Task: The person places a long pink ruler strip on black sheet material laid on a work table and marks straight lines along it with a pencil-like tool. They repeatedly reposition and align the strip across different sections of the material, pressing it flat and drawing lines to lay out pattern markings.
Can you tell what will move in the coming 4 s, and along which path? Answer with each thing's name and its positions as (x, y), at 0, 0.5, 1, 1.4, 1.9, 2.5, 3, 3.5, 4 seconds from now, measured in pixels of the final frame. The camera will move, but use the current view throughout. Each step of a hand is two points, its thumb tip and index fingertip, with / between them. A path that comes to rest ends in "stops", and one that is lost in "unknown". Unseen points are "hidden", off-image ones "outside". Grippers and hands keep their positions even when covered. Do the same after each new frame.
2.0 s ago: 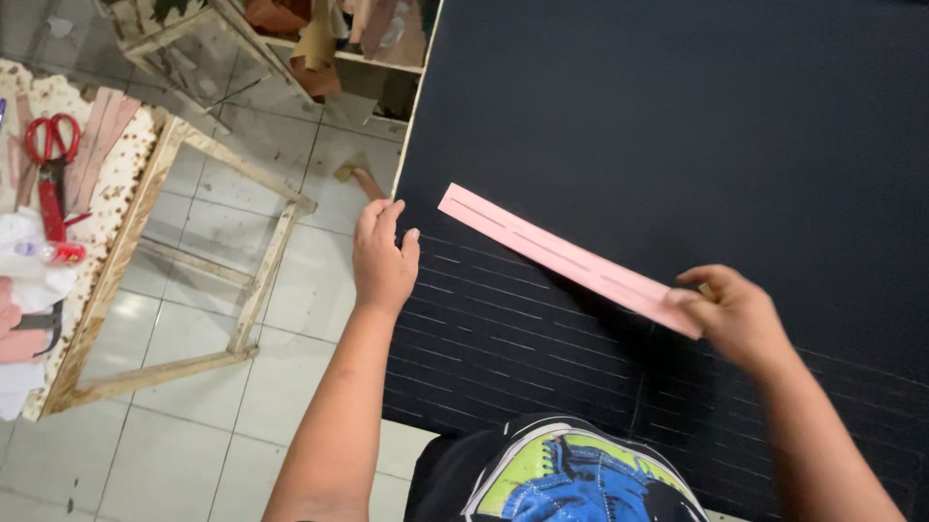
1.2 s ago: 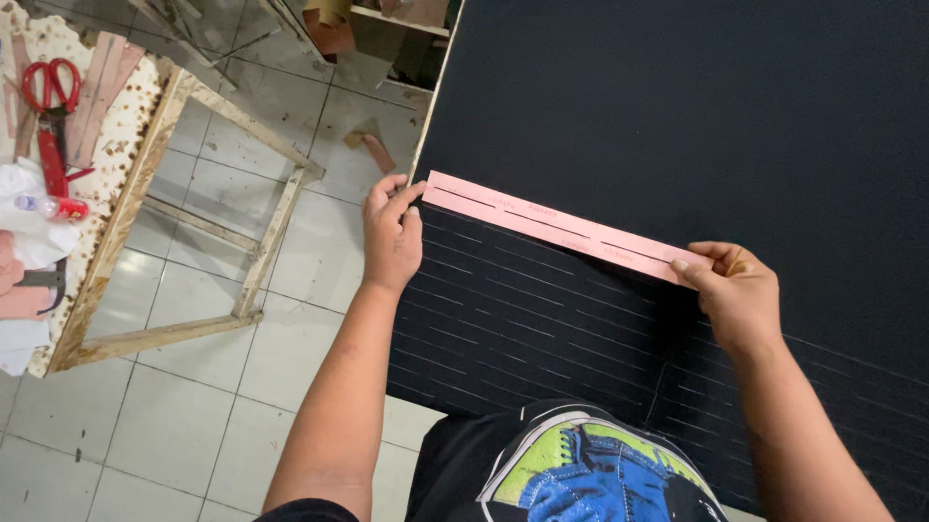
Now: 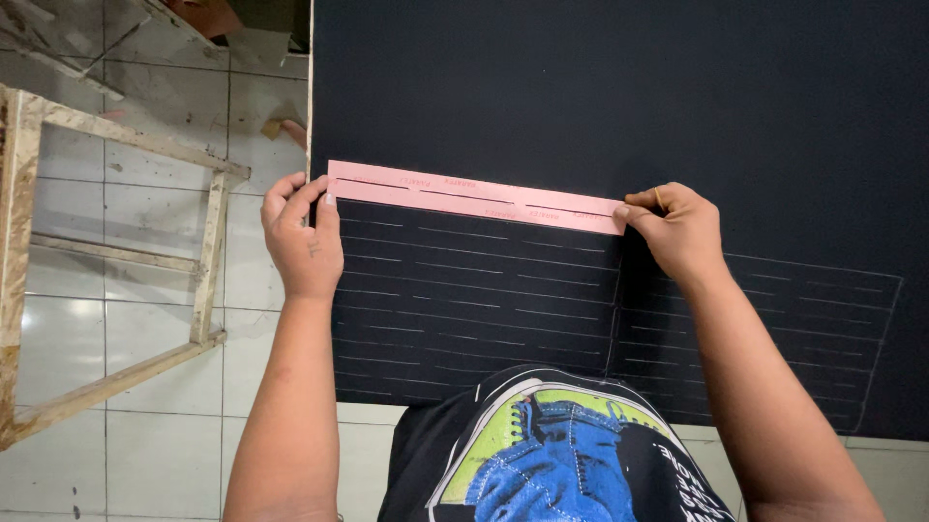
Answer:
long pink slotted ruler strip: (476, 199) (480, 200) (479, 199) (477, 199) (470, 196) (452, 208) (480, 196) stops
thin gold marking pen: (656, 197) (658, 202) (655, 201) (653, 204) (503, 150) (324, 151) (334, 147) (630, 202) (657, 219)
left hand: (330, 196)/(327, 180) (329, 196)/(326, 180) (355, 193)/(361, 183) (462, 207)/(416, 197) (462, 204)/(424, 174) (447, 200)/(427, 194) (451, 203)/(422, 188) (463, 205)/(431, 185) (464, 207)/(432, 186)
right hand: (624, 209)/(631, 206) (620, 210)/(628, 205) (622, 210)/(631, 202) (623, 211)/(632, 204) (494, 133)/(491, 135) (314, 163)/(323, 161) (330, 149)/(329, 146) (619, 207)/(620, 195) (655, 228)/(657, 222)

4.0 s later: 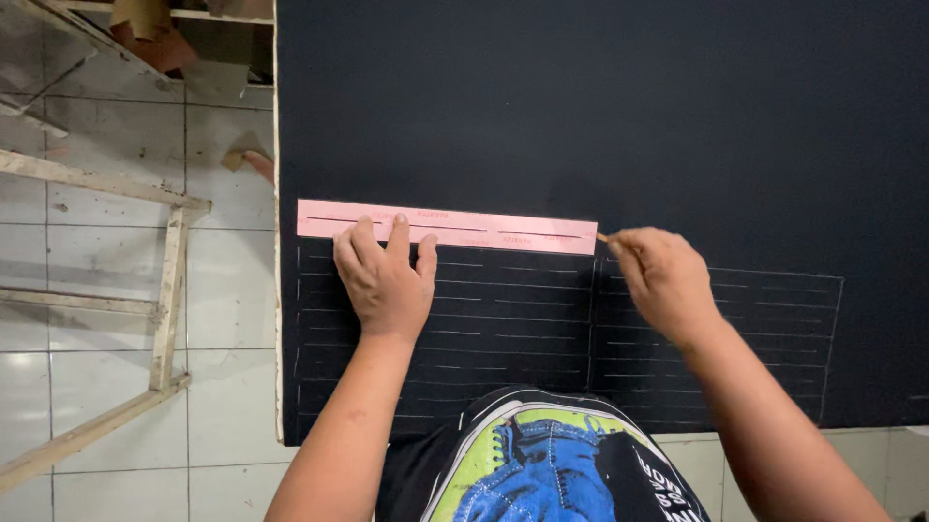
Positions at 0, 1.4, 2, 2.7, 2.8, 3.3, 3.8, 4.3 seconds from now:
long pink slotted ruler strip: (447, 228) (445, 226) (457, 226) (442, 228) (448, 229) (450, 167) (452, 190) (453, 192)
thin gold marking pen: (614, 239) (477, 228) (338, 215) (577, 221) (605, 222) (615, 204) (624, 186) (619, 177)
left hand: (432, 239)/(399, 221) (416, 253)/(392, 231) (414, 252)/(381, 215) (410, 243)/(395, 234) (409, 244)/(391, 231) (423, 209)/(411, 159) (433, 206)/(416, 168) (428, 204)/(411, 172)
right hand: (613, 248)/(615, 242) (471, 238)/(474, 231) (334, 220)/(328, 211) (559, 204)/(559, 183) (570, 241)/(601, 209) (591, 195)/(594, 192) stops

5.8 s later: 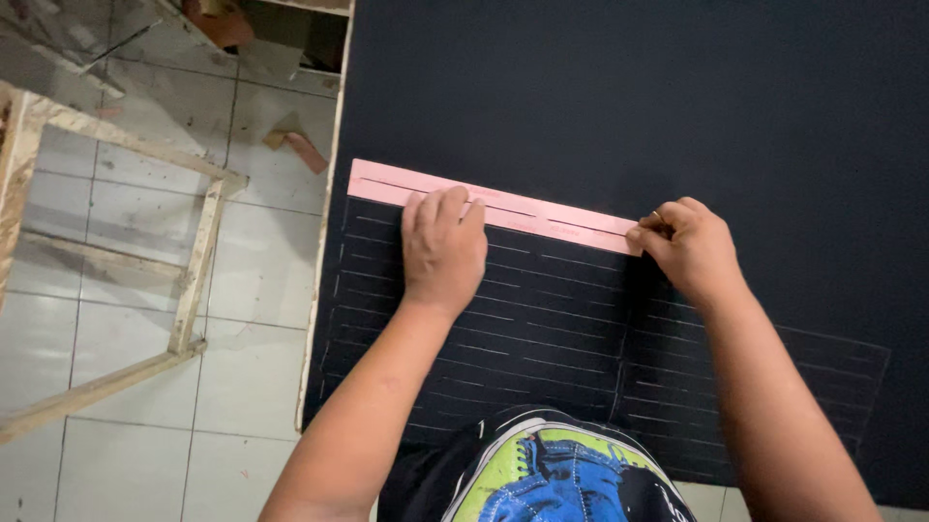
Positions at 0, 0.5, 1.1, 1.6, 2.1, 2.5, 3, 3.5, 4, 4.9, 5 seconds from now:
thin gold marking pen: (658, 218) (584, 197) (490, 170) (491, 172) (533, 176) hidden hidden hidden hidden (491, 170) (447, 161)
left hand: (481, 224)/(482, 203) (481, 222)/(475, 200) (478, 223)/(460, 206) (481, 222)/(465, 208) (470, 219)/(463, 209) (370, 204)/(345, 158) (375, 206)/(356, 168) (360, 198)/(356, 166) (343, 196)/(357, 165) (467, 232)/(451, 202) (467, 232)/(448, 199)
right hand: (632, 235)/(646, 233) (488, 157)/(490, 151) (481, 193)/(481, 183) (479, 194)/(476, 188) (515, 192)/(513, 175) (645, 268)/(662, 225) (642, 260)/(651, 226) (636, 260)/(650, 224) (635, 261)/(648, 228) (499, 162)/(500, 157) (446, 165)/(444, 159)

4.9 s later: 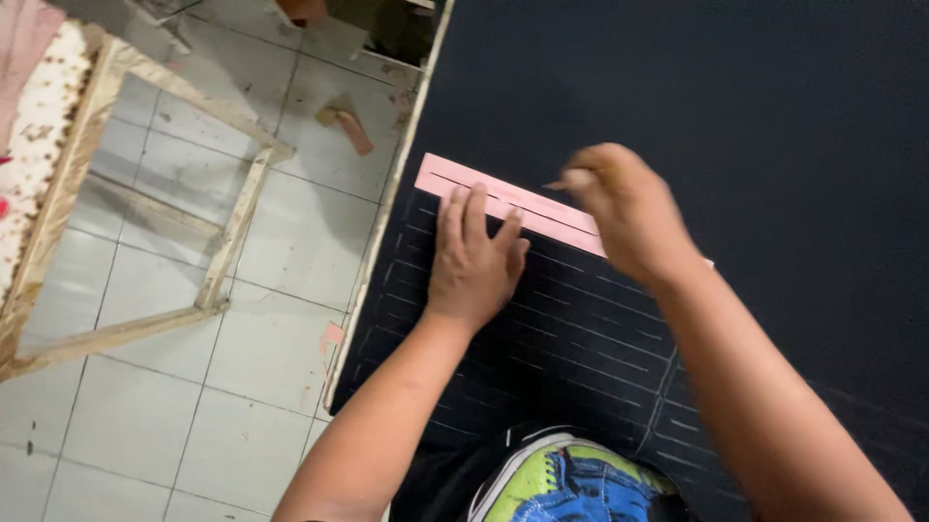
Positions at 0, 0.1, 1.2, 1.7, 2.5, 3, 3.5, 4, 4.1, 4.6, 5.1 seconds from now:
thin gold marking pen: (563, 184) (522, 169) (582, 210) (704, 260) (724, 312) (729, 288) (648, 256) (590, 228) (548, 216) (458, 179) hidden
left hand: (525, 242)/(515, 209) (525, 242)/(513, 206) (523, 242)/(519, 206) (541, 260)/(546, 214) (540, 261)/(542, 219) (540, 265)/(535, 222) (540, 268)/(534, 226) (540, 267)/(535, 225) (540, 264)/(536, 222) (535, 267)/(525, 205) (540, 264)/(534, 224)
right hand: (574, 178)/(573, 173) (522, 173)/(518, 167) (570, 209)/(564, 194) (693, 260)/(691, 251) (721, 312)/(723, 307) (723, 289)/(722, 284) (629, 252)/(630, 245) (578, 232)/(581, 226) (540, 215)/(540, 207) (454, 184)/(444, 174) (622, 202)/(592, 195)

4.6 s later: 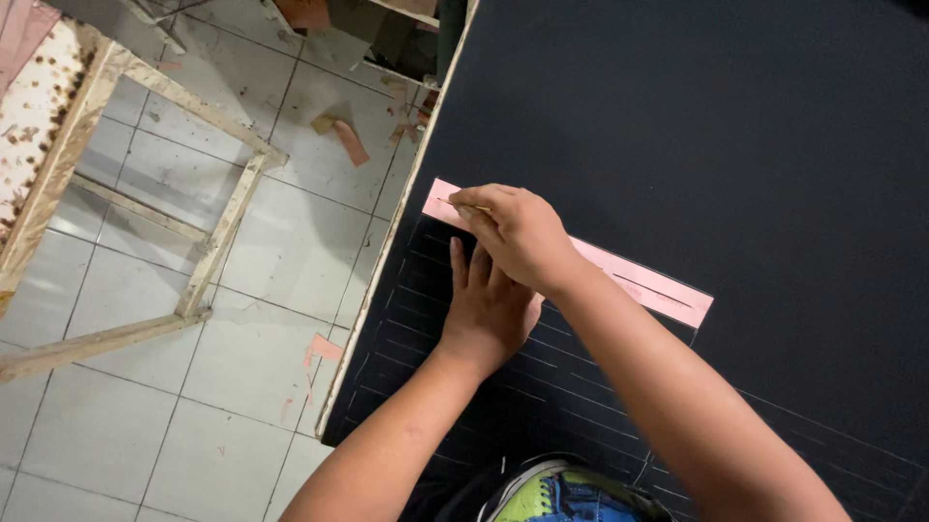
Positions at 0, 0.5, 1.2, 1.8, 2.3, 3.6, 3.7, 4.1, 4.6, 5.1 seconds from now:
long pink slotted ruler strip: (578, 254) (563, 252) (655, 259) (592, 231) (589, 225) (578, 222) stops
thin gold marking pen: (467, 206) hidden hidden (776, 306) (765, 281) (751, 276) (752, 276) (747, 273) (737, 272) (734, 273)
left hand: (537, 295)/(531, 234) (543, 292)/(540, 253) (550, 212)/(556, 178) (558, 246)/(552, 248) (424, 183)/(437, 166) (436, 180)/(433, 171) (436, 180)/(433, 171) (434, 180)/(433, 171) stops
right hand: (464, 211)/(453, 200) (628, 237)/(599, 229) (847, 336)/(801, 329) (738, 297)/(735, 288) (731, 274)/(728, 263) (717, 271)/(721, 264) stops

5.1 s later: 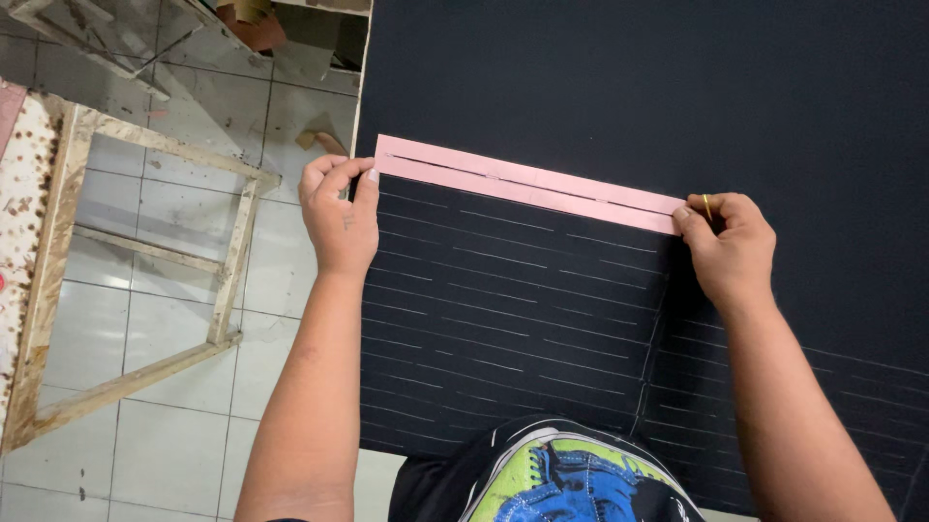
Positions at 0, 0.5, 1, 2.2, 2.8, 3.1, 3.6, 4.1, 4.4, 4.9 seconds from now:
thin gold marking pen: (707, 209) (704, 206) (668, 140) hidden (725, 204) (716, 235) (717, 221) (641, 202) (630, 201) (509, 166)
left hand: (376, 168)/(374, 162) (371, 178)/(368, 169) (507, 218)/(492, 188) (502, 214)/(488, 177) (507, 218)/(496, 187) stops
right hand: (682, 210)/(692, 207) (681, 210)/(693, 206) (649, 142)/(649, 151) (420, 139)/(421, 132) (720, 206)/(725, 200) (713, 234)/(717, 231) (716, 219)/(717, 217) (641, 196)/(646, 195) (616, 202)/(619, 196) (492, 158)/(495, 156)

